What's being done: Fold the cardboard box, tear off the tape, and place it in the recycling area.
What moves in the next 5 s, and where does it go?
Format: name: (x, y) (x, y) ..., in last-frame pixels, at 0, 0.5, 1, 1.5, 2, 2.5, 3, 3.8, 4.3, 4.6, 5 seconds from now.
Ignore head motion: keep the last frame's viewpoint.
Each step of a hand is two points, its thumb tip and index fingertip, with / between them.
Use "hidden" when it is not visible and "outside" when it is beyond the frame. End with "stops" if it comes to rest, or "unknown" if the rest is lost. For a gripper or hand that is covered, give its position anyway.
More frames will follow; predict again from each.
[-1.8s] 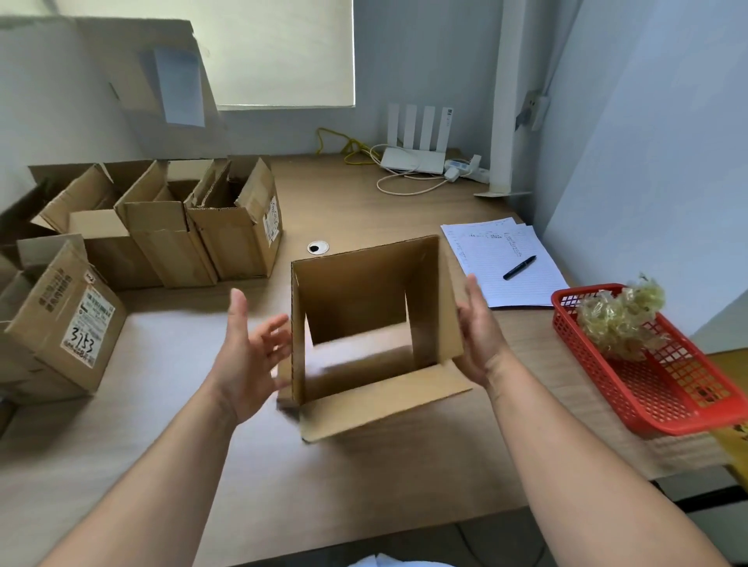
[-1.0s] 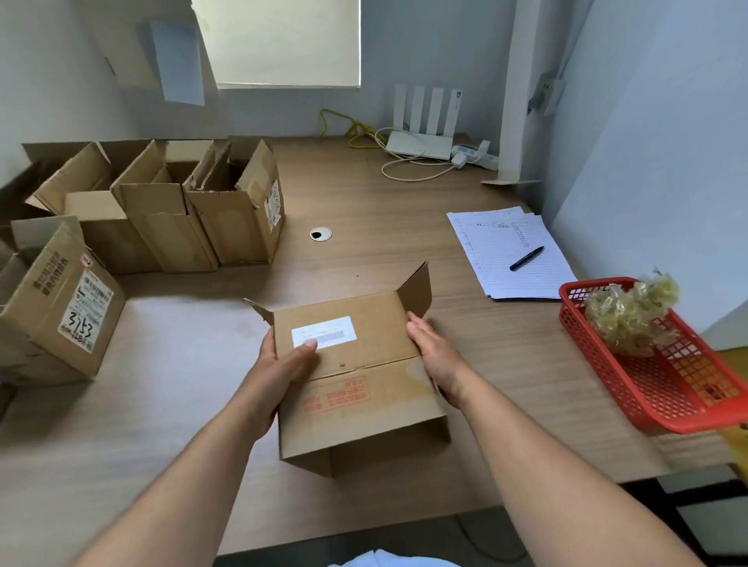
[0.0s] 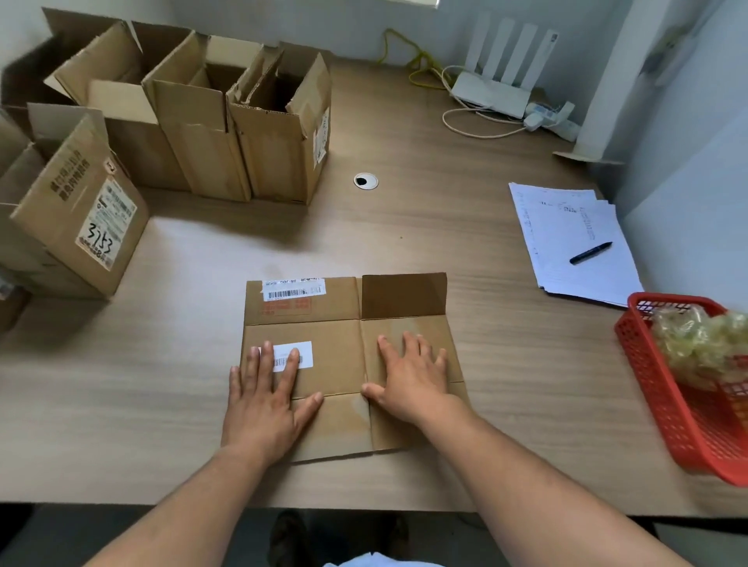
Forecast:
cardboard box with barcode labels and red stamps: (348, 365) (351, 358) (346, 359) (381, 393) (557, 469) outside outside outside outside outside outside
left hand: (316, 388)/(287, 343) (315, 386)/(289, 340) (304, 387)/(245, 351) (314, 413)/(298, 356) (479, 483)/(471, 409) outside outside outside outside outside outside
right hand: (362, 381)/(381, 330) (342, 346)/(358, 305) (422, 370)/(461, 353) (458, 427)/(507, 427) outside outside unknown

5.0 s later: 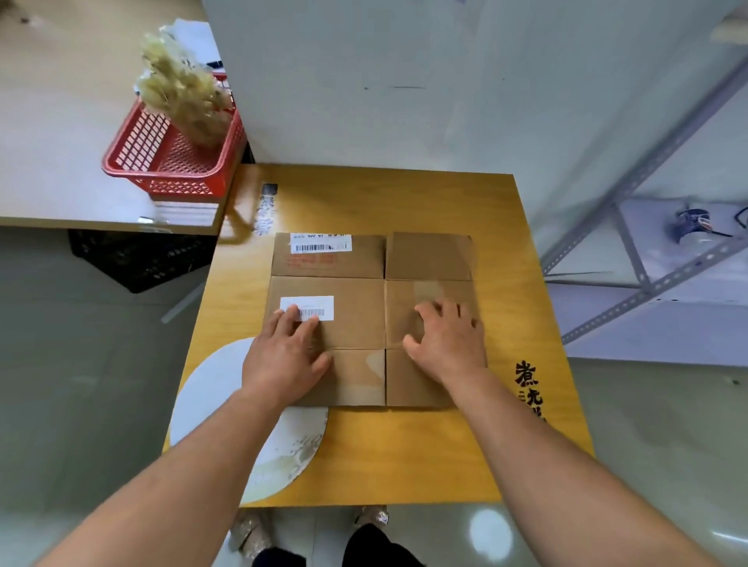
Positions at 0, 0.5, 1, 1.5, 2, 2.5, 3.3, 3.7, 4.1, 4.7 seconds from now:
cardboard box with barcode labels and red stamps: (372, 319) (399, 311) (399, 311) hidden hidden hidden hidden hidden hidden hidden
left hand: (328, 346)/(313, 307) (274, 328)/(253, 286) outside outside outside outside outside outside outside outside
right hand: (406, 333)/(419, 306) (344, 311)/(355, 290) outside outside outside outside outside outside outside outside

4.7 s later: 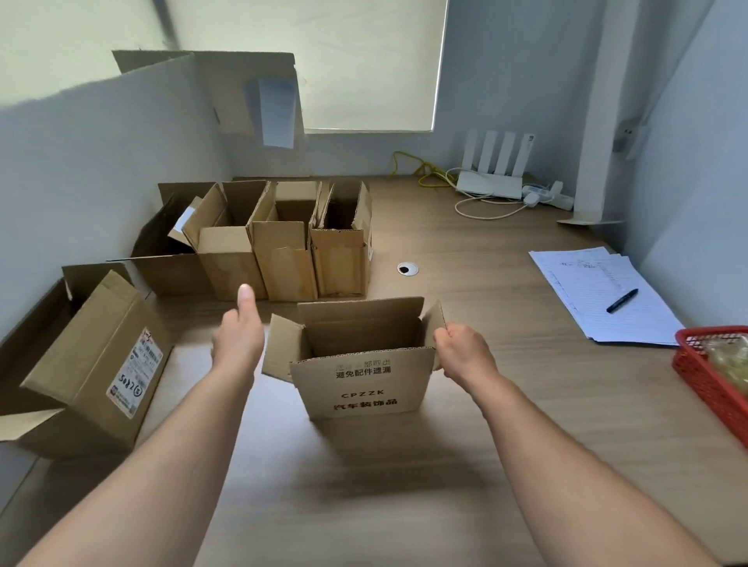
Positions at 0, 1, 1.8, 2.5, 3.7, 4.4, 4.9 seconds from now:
cardboard box labeled 3253: (360, 362) (369, 373) (309, 375) (323, 402) (330, 399) (328, 389) (329, 386)
strip of clear packing tape: hidden hidden (339, 326) (387, 383) (388, 356) (371, 327) (374, 328)
left hand: (240, 286)/(240, 311) (236, 294)/(295, 325) (317, 309)/(321, 288) (359, 350)/(370, 328) (395, 376)/(360, 316) (370, 375)/(345, 297) (372, 366)/(346, 294)
right hand: (443, 335)/(443, 349) (457, 281)/(436, 323) (389, 389)/(382, 393) (412, 322)/(415, 334) (425, 327)/(421, 323) (419, 338)/(428, 337) (396, 350)/(403, 348)

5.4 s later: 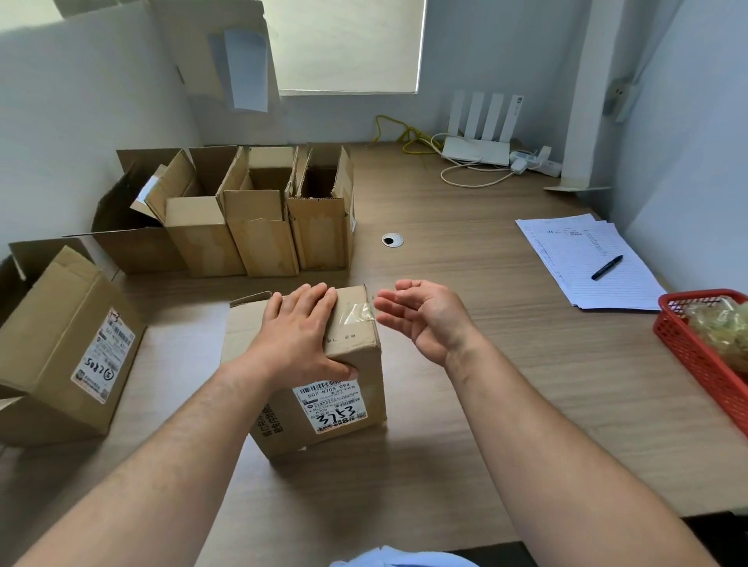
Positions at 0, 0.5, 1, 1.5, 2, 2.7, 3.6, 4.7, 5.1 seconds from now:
cardboard box labeled 3253: (309, 371) (309, 371) (308, 373) (308, 374) (307, 369) (358, 342) (329, 354) (343, 357) (342, 356)
strip of clear packing tape: (359, 313) (362, 315) (369, 308) (387, 315) (371, 311) (320, 297) (336, 314) (354, 307) (358, 309)
left hand: (358, 368)/(332, 279) (362, 372)/(334, 281) (364, 372)/(333, 282) (365, 374)/(338, 283) (368, 368)/(370, 273) (356, 357)/(306, 275) (319, 392)/(268, 322) (347, 365)/(308, 284) (350, 364)/(310, 285)
right hand: (394, 298)/(396, 288) (369, 312)/(372, 314) (348, 307)/(375, 293) (396, 315)/(402, 305) (382, 298)/(372, 313) (333, 289)/(335, 300) (362, 297)/(356, 289) (362, 290)/(368, 289) (345, 304)/(363, 289)

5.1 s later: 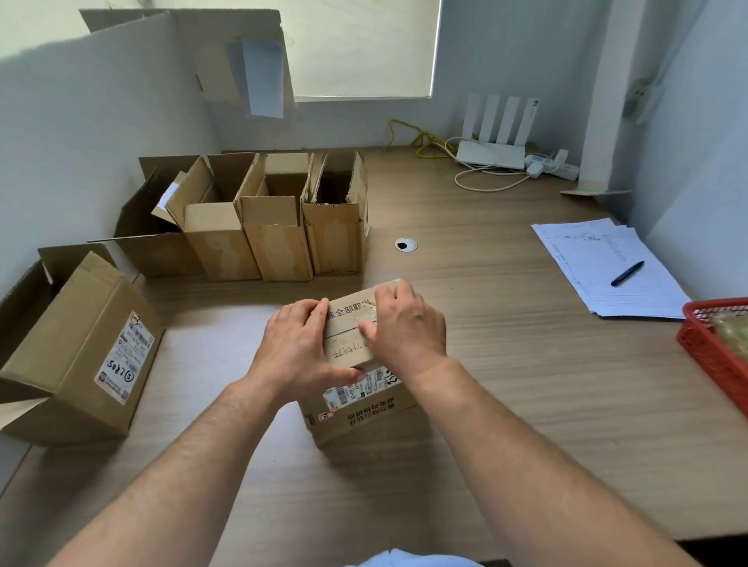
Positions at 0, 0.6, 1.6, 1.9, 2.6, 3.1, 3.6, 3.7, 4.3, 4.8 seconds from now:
cardboard box labeled 3253: (356, 362) (358, 372) (342, 375) (340, 376) (335, 376) (326, 381) (334, 375) (339, 385) (340, 378) (336, 374)
strip of clear packing tape: (373, 315) (379, 319) (401, 310) (397, 313) (417, 352) (416, 371) (402, 321) (397, 317) (384, 285) (408, 314)
left hand: (365, 371)/(325, 291) (358, 385)/(324, 300) (386, 378)/(362, 290) (392, 377)/(368, 292) (364, 429)/(354, 315) (349, 437)/(350, 330) (364, 403)/(339, 294) (363, 392)/(333, 292) (361, 344)/(322, 284) (365, 380)/(349, 288)
right hand: (360, 310)/(379, 295) (400, 301)/(395, 300) (387, 311)/(415, 305) (415, 309)/(416, 309) (426, 314)/(419, 318) (406, 336)/(398, 333) (406, 300)/(408, 298) (404, 302)/(406, 300) (401, 312)/(402, 307) (414, 297)/(416, 303)

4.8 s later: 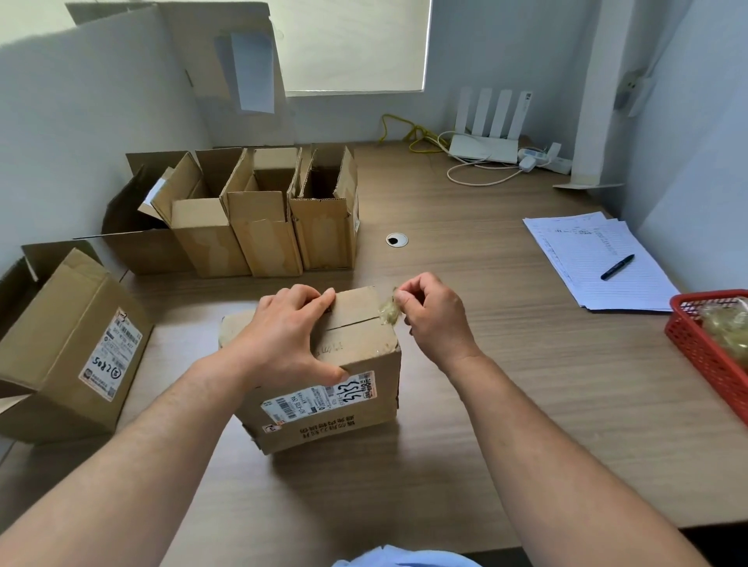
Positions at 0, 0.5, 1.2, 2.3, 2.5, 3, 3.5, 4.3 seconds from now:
cardboard box labeled 3253: (318, 368) (328, 357) (532, 342) (606, 335) (597, 343) (526, 365) (494, 372) (481, 331)
strip of clear packing tape: (392, 309) (401, 305) (638, 290) outside hidden hidden hidden hidden
left hand: (346, 374)/(333, 282) (365, 370)/(345, 276) (577, 364)/(540, 271) (653, 344)/(602, 266) (645, 355)/(594, 274) (579, 373)/(512, 283) (489, 367)/(416, 302) (462, 320)/(395, 265)
right hand: (397, 291)/(399, 297) (396, 309)/(401, 299) (653, 290)/(645, 287) outside (709, 272)/(708, 255) (546, 321)/(551, 284) (522, 366)/(531, 315) (526, 319)/(529, 271)

